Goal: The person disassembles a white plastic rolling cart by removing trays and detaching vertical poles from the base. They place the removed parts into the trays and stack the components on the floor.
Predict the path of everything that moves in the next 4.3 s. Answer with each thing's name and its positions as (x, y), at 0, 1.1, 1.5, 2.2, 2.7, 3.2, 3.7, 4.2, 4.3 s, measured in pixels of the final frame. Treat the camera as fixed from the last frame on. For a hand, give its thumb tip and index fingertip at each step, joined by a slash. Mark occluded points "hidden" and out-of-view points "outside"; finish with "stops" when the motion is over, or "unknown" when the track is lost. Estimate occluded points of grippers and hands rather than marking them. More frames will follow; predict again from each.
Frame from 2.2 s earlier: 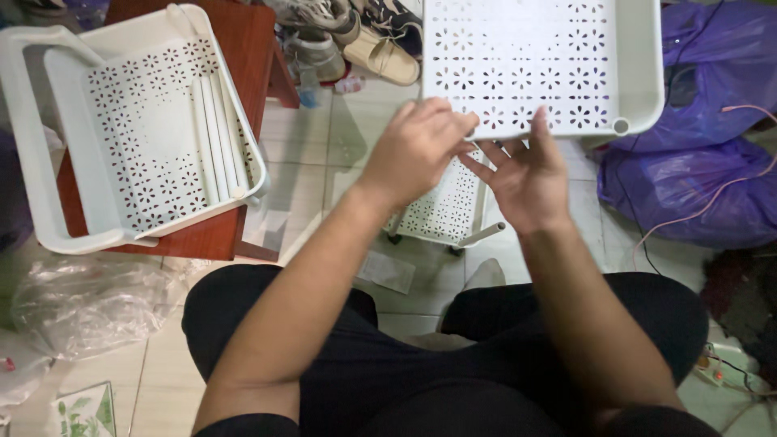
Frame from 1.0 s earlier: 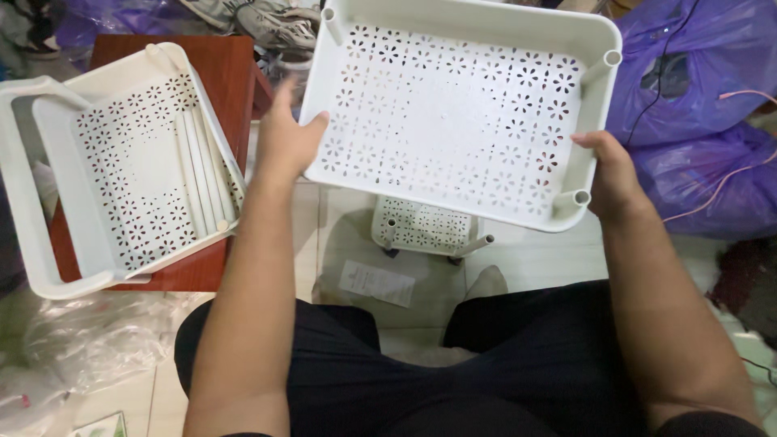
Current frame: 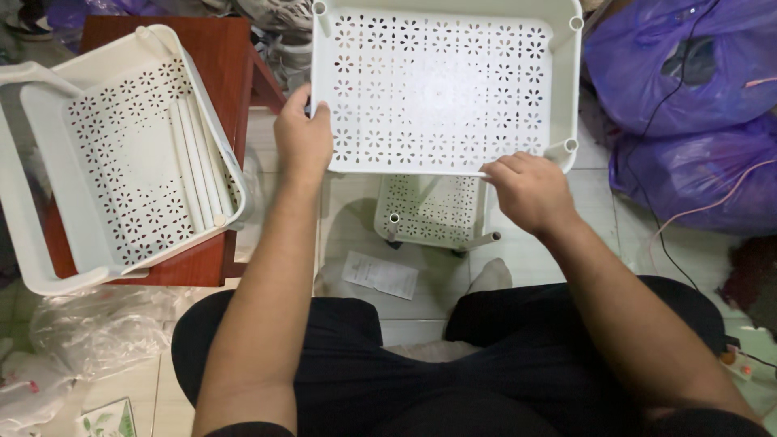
white perforated tray: (443, 85) (450, 135) (441, 158) (439, 164) (428, 161) (435, 160) stops
white wheeled base tray: (432, 209) (432, 209) (432, 209) (432, 209) (432, 209) (465, 225) stops
white pole: (393, 226) (393, 226) (393, 226) (393, 226) (393, 226) (378, 213) (384, 216) stops
left hand: (323, 101)/(317, 84) (392, 184)/(397, 174) (384, 198)/(391, 197) (382, 210)/(392, 210) (368, 220)/(379, 217) (388, 231)/(391, 228) (392, 228)/(390, 228) (392, 232)/(390, 229) (393, 234)/(390, 229)
right hand: (488, 176)/(487, 171) (492, 200)/(490, 188) (476, 216)/(468, 207) (472, 234)/(461, 221) (440, 172)/(435, 166) (368, 218)/(375, 204) (375, 220)/(388, 214) (380, 225)/(390, 217) (382, 228)/(391, 218)

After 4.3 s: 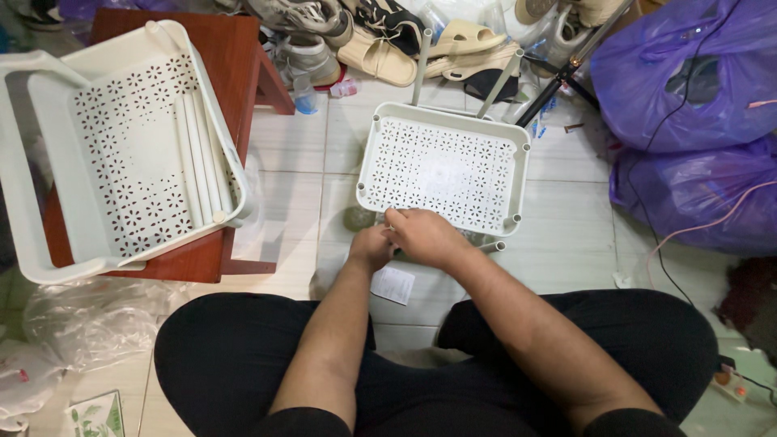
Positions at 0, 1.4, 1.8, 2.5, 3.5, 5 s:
white wheeled base tray: (471, 239) (474, 240) (471, 237) (482, 239) (474, 241) (433, 240)
white pole: (391, 229) (392, 232) (396, 231) (398, 234) (400, 235) (443, 204)
left hand: (398, 242)/(395, 236) (398, 247)/(398, 242) (395, 241)/(397, 240) (401, 250)/(396, 248) (396, 243)/(394, 239) (404, 220)/(405, 213)
right hand: (388, 237)/(397, 228) (388, 239)/(397, 231) (385, 235)/(398, 223) (391, 241)/(396, 230) (397, 238)/(393, 230) (478, 214)/(477, 208)

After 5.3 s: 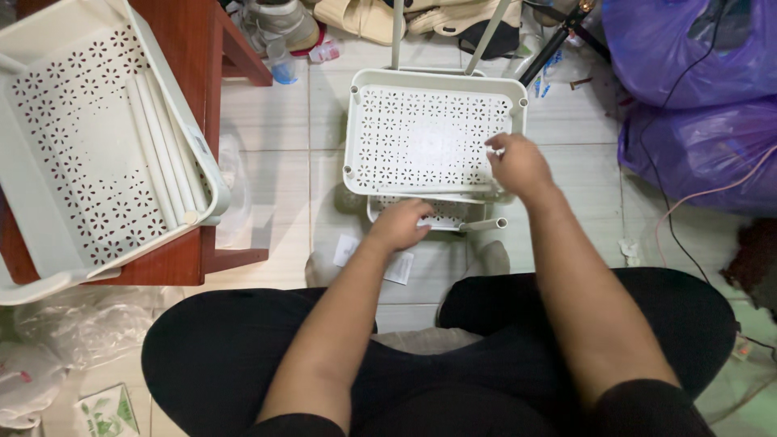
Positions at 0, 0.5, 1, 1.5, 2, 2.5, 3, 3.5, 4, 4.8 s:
white perforated tray: (435, 136) (435, 136) (435, 136) (435, 136) (435, 136) (435, 136) (438, 137) (438, 156) (433, 166) (424, 164)
white wheeled base tray: (443, 214) (437, 207) (428, 208) (424, 208) (426, 90) stops
white pole: (483, 225) (483, 225) (473, 222) (479, 218) (497, 190) (457, 170) (444, 176) (433, 189) stops
left hand: (428, 226)/(429, 216) (410, 229)/(419, 226) (411, 225)/(413, 227) (408, 225)/(412, 227) (458, 210)/(456, 193) (419, 180)/(424, 167) (417, 188)/(419, 179) (412, 219)/(418, 211) (409, 169)/(401, 172) (427, 199)/(434, 170)
right hand: (489, 155)/(489, 145) (498, 228)/(489, 204) (473, 220)/(475, 212) (485, 225)/(475, 212) (512, 189)/(508, 179) (528, 197)/(529, 176) (524, 199)/(520, 179) (527, 204)/(524, 181) (514, 127)/(529, 91) (491, 32)/(486, 56)

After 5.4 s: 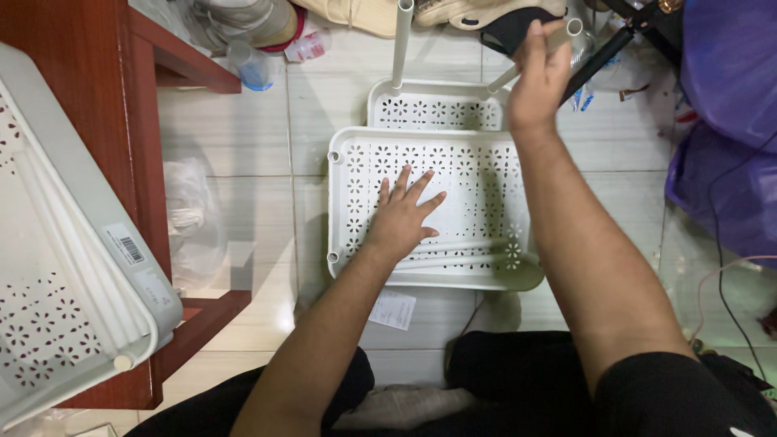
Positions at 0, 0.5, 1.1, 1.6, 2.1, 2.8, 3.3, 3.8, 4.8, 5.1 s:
white perforated tray: (435, 209) (439, 207) (440, 206) (434, 204) (434, 204) (434, 204) (431, 200) (426, 197) stops
white pole: (532, 59) (539, 51) (543, 37) (409, 130) (407, 158) (426, 204) (438, 211) stops
white pole: (401, 44) (401, 44) (401, 44) (401, 44) (401, 44) (401, 44) (401, 44) (383, 44) (359, 40) (383, 90)
left hand: (437, 237)/(445, 194) (438, 235)/(445, 194) (438, 232)/(443, 194) (393, 157)/(387, 131) (351, 148)/(354, 147) (386, 206)/(382, 197) (425, 221)/(421, 182) (426, 222)/(422, 182) (425, 220)/(420, 182) (422, 216)/(416, 179)
right hand: (536, 23)/(534, 43) (536, 12)/(533, 47) (536, 11)/(543, 29) (421, 154)/(414, 142) (457, 170)/(455, 153) (468, 202)/(469, 191) (399, 27)/(425, 4) (395, 9)/(398, 11) (397, 15)/(397, 4) unknown

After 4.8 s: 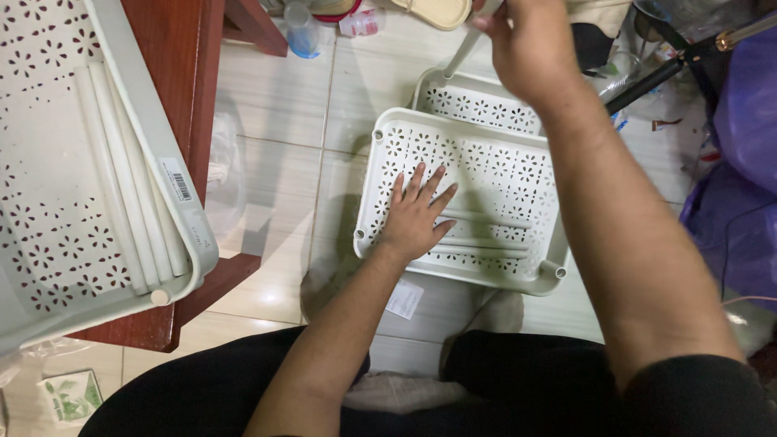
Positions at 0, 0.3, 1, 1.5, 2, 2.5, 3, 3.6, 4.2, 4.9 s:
white perforated tray: (465, 202) (466, 198) (476, 190) (476, 190) (474, 190) (493, 153) (577, 129) (611, 182) (606, 208) (580, 197)
white wheeled base tray: (474, 103) (474, 103) (474, 103) (474, 103) (474, 103) (474, 103) (474, 103) (468, 166) (397, 150) (414, 160)
white pole: (471, 36) (473, 79) (476, 155) (474, 199) (653, 223) stops
left hand: (453, 224)/(454, 186) (451, 219)/(451, 181) (419, 155)/(391, 124) (412, 183)/(403, 152) (373, 175)/(361, 153) (377, 156)/(371, 144) (415, 136)/(410, 119) (447, 188)/(443, 164) (326, 192)/(334, 152) (338, 199)/(335, 153)

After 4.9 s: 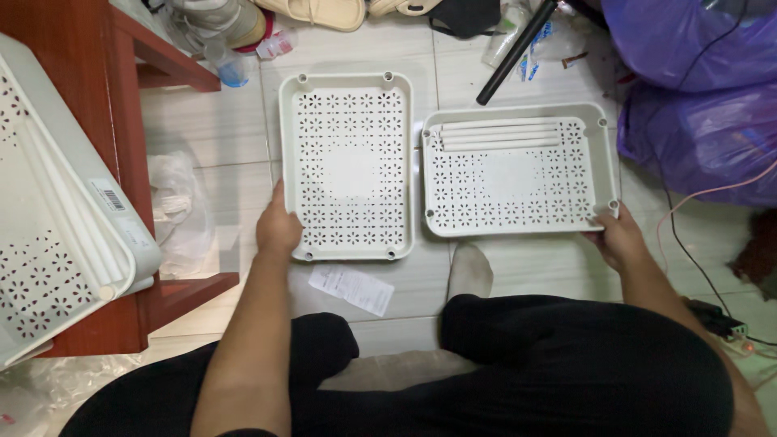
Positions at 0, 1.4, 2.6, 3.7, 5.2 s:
white perforated tray: (520, 170) (530, 180) (528, 189) stops
white wheeled base tray: (348, 168) (369, 188) (337, 210) stops
white tray with handle: (30, 206) (30, 206) (30, 206) (18, 178) (276, 23)
bundle of white poles: (70, 212) (70, 212) (49, 166) (59, 163) (284, 310)
left hand: (291, 215)/(280, 177) (301, 195)/(297, 169) (117, 203)/(56, 166) (114, 195)/(13, 153) (257, 393)/(269, 252)
right hand: (597, 215)/(599, 198) (612, 160)/(620, 112) (451, 229)/(441, 185) (147, 235)/(170, 178) (441, 80)/(431, 35)

